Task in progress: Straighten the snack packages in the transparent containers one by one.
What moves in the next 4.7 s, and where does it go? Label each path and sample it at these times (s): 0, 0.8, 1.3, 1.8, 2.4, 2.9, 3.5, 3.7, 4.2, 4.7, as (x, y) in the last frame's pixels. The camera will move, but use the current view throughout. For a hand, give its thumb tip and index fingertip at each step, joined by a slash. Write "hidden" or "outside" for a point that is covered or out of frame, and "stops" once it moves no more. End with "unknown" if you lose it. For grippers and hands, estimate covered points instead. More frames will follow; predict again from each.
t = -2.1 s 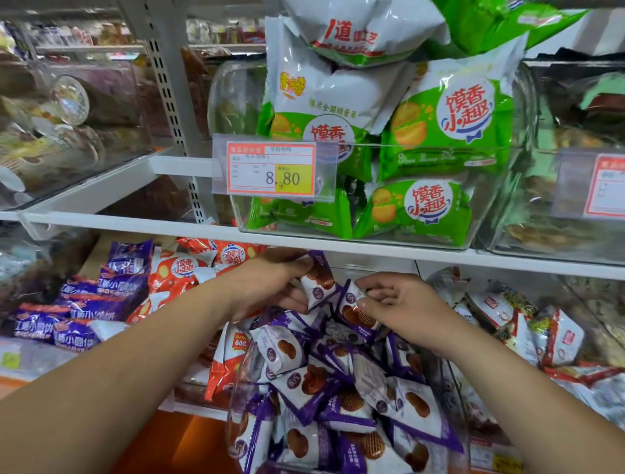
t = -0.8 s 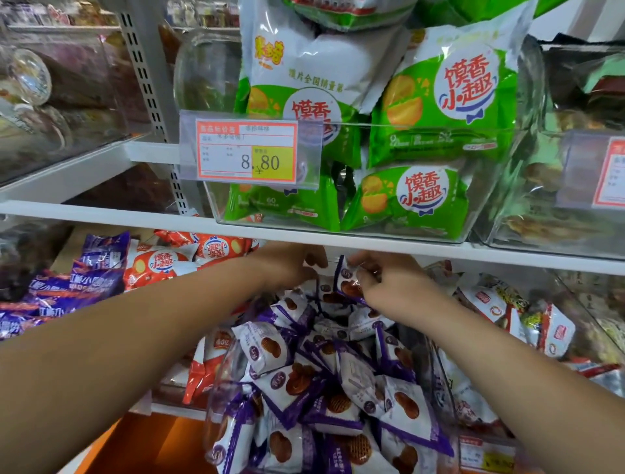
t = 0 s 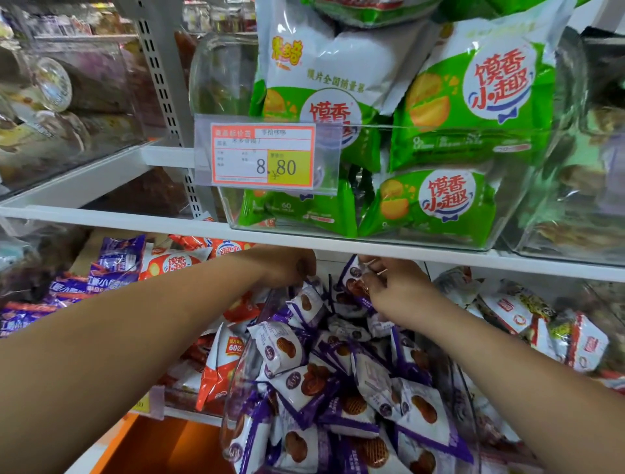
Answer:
purple and white cookie packet: (355, 281) (349, 291) (356, 285) (343, 298) (344, 296) (336, 304) (346, 307) (351, 291) (342, 295) (344, 308)
left hand: (299, 277)/(311, 278) (310, 268)/(316, 271) (312, 268)/(319, 269) (305, 273)/(305, 266) (319, 274)/(325, 266) (297, 314)/(303, 303) (327, 294)/(336, 278) (341, 293)/(338, 286) (310, 294)/(315, 275) (299, 310)/(308, 296)
right hand: (362, 271)/(362, 276) (356, 279)/(352, 269) (362, 271)/(360, 272) (348, 294)/(337, 285) (344, 278)/(348, 259) (345, 306)/(335, 293) (359, 313)/(374, 316) (349, 278)/(362, 286) (355, 298)/(347, 276) (365, 310)/(339, 295)

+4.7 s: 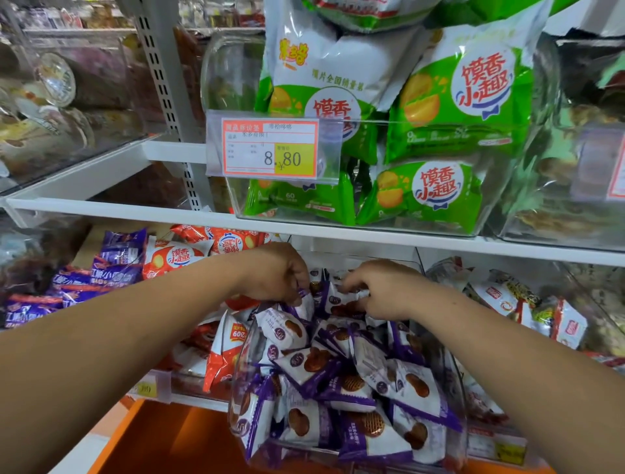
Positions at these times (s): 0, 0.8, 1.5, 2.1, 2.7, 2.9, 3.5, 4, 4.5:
purple and white cookie packet: (302, 305) (307, 269) (306, 269) (323, 294) (319, 277) (310, 260) (297, 277) (305, 289) (305, 289)
left hand: (299, 299)/(307, 286) (292, 274)/(296, 256) (297, 267)/(301, 256) (310, 294)/(305, 260) (312, 293)/(298, 294) (271, 279)/(282, 280) (269, 281)/(281, 277) (285, 283)/(290, 280) (299, 331)/(300, 301)
right hand: (361, 299)/(337, 285) (317, 260)/(324, 246) (320, 277)/(322, 267) (341, 291)/(346, 272) (324, 276)/(329, 256) (313, 255)/(319, 249) (300, 270)/(296, 258) (326, 287)/(340, 276) (351, 308)/(345, 289)

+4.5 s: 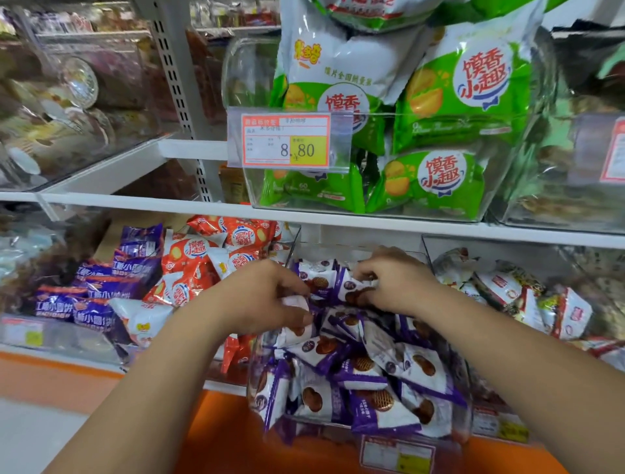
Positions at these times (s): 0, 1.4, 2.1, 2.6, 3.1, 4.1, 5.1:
purple and white cookie packet: (296, 318) (332, 256) (325, 257) (313, 273) (308, 274) hidden hidden
purple and white cookie packet: hidden (297, 322) (297, 322) (297, 322) (298, 322) (316, 281) (300, 287)
left hand: (311, 316)/(311, 289) (316, 266)/(312, 268) (317, 270)/(315, 249) (294, 272)/(309, 254) (298, 317)/(310, 297) (304, 283)/(307, 248) (294, 290)/(300, 278)
right hand: (359, 297)/(353, 279) (338, 269)/(334, 259) (326, 265)/(332, 257) (314, 277)/(316, 262) (310, 288)/(313, 275) (316, 267)/(324, 247) (305, 298)/(303, 285)

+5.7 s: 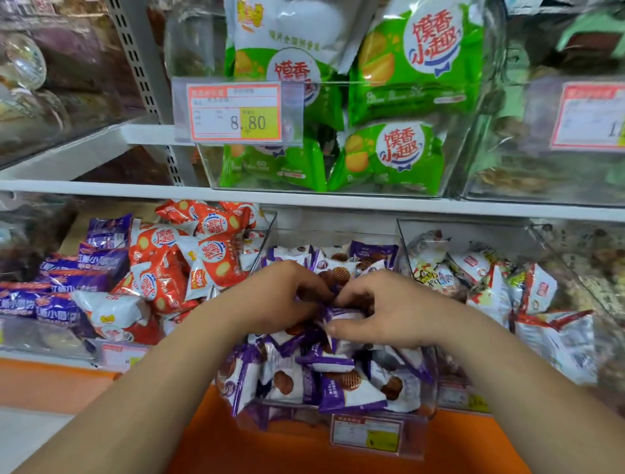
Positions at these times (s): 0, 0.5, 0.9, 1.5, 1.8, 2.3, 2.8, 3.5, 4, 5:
purple and white waffle cookie packet: (351, 390) (351, 390) (351, 390) (351, 390) (351, 390) (342, 377) (333, 265) (320, 284) stops
purple and white cookie packet: (327, 286) (276, 279) (280, 263) (284, 275) (284, 275) (284, 275) hidden hidden hidden hidden
purple and white cookie packet: (342, 323) (351, 265) (329, 241) (335, 245) (335, 248) (335, 248) hidden hidden hidden hidden
left hand: (314, 306)/(337, 297) (265, 280)/(281, 265) (254, 258)/(268, 247) (280, 228)/(284, 216) (306, 386)/(324, 307) (326, 382)/(345, 318) (316, 273)/(318, 251) (295, 286)/(306, 252) (292, 379)/(308, 342) (305, 228)/(304, 227)
right hand: (325, 331)/(337, 317) (341, 268)/(349, 275) (327, 238)/(324, 225) (330, 236)/(334, 222) (344, 350)/(339, 290) (350, 404)/(343, 332) (369, 260)/(365, 259) (367, 296)/(351, 267) (345, 393)/(319, 326) (333, 263)/(339, 233)

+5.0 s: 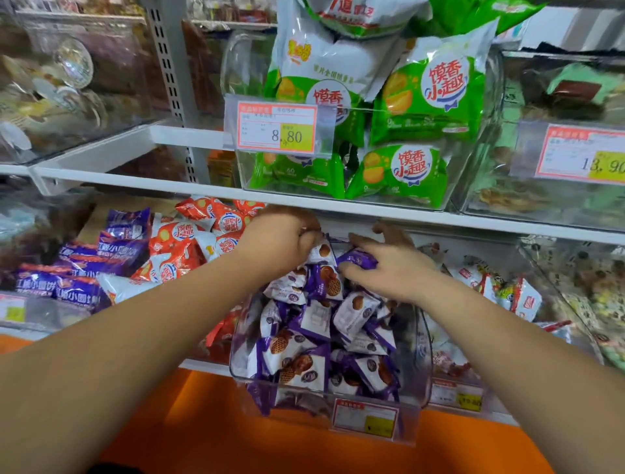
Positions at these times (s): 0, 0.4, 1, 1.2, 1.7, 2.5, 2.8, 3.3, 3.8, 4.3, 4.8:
purple and white cookie packet: hidden (311, 367) (327, 275) (330, 262) (330, 269) hidden hidden hidden hidden hidden hidden
purple and white cookie packet: hidden (358, 345) (366, 295) (368, 276) (370, 287) (371, 288) (364, 285) hidden hidden hidden hidden
purple and white waffle cookie packet: hidden hidden hidden hidden hidden hidden hidden hidden hidden (349, 320) (386, 330)
left hand: (317, 232)/(316, 231) (309, 385)/(331, 324) (331, 291)/(315, 265) (342, 266)/(314, 247) (332, 275)/(305, 267) (363, 359)/(346, 316) (339, 297)/(332, 282) (357, 352)/(365, 328) (350, 388)/(340, 370) (333, 304)/(338, 301) (372, 343)/(361, 357)
right hand: (341, 266)/(347, 239) (341, 378)/(331, 312) (368, 322)/(362, 308) (369, 295)/(373, 283) (369, 392)/(362, 322) (374, 270)/(379, 283) (365, 270)/(370, 277) (368, 379)/(377, 360) (357, 352)/(352, 329) (356, 357)/(352, 312) (386, 340)/(369, 309)

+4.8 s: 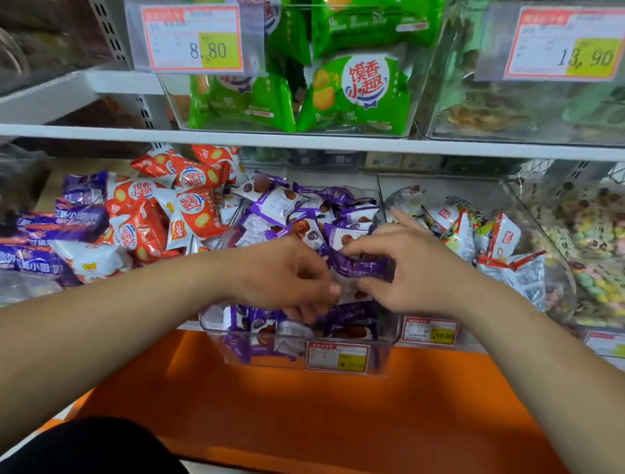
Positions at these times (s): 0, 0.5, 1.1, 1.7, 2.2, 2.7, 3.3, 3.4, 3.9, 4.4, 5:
purple and white waffle cookie packet: hidden hidden (345, 314) (298, 299) (305, 280) (299, 266) (302, 280) (303, 281) (302, 282) (305, 296) (293, 282)
purple and white waffle cookie packet: (356, 274) (365, 275) (365, 270) (351, 309) (351, 285) (337, 284) (353, 284) (355, 282) (353, 280) (355, 285) (348, 309)
left hand: (339, 287)/(330, 302) (375, 319)/(374, 314) (358, 306)/(359, 325) (302, 316)/(322, 270) (304, 291)/(317, 246) (289, 287)/(304, 251) (296, 297)/(303, 251) (297, 299)/(301, 248) (291, 302)/(298, 267) (296, 301)/(304, 264) (293, 285)/(283, 267)
right hand: (355, 284)/(339, 255) (366, 285)/(348, 257) (361, 280)/(353, 252) (350, 311)/(339, 283) (354, 288)/(347, 271) (339, 286)/(325, 265) (358, 287)/(339, 249) (358, 287)/(343, 239) (362, 271)/(344, 225) (356, 277)/(337, 235) (361, 314)/(364, 302)

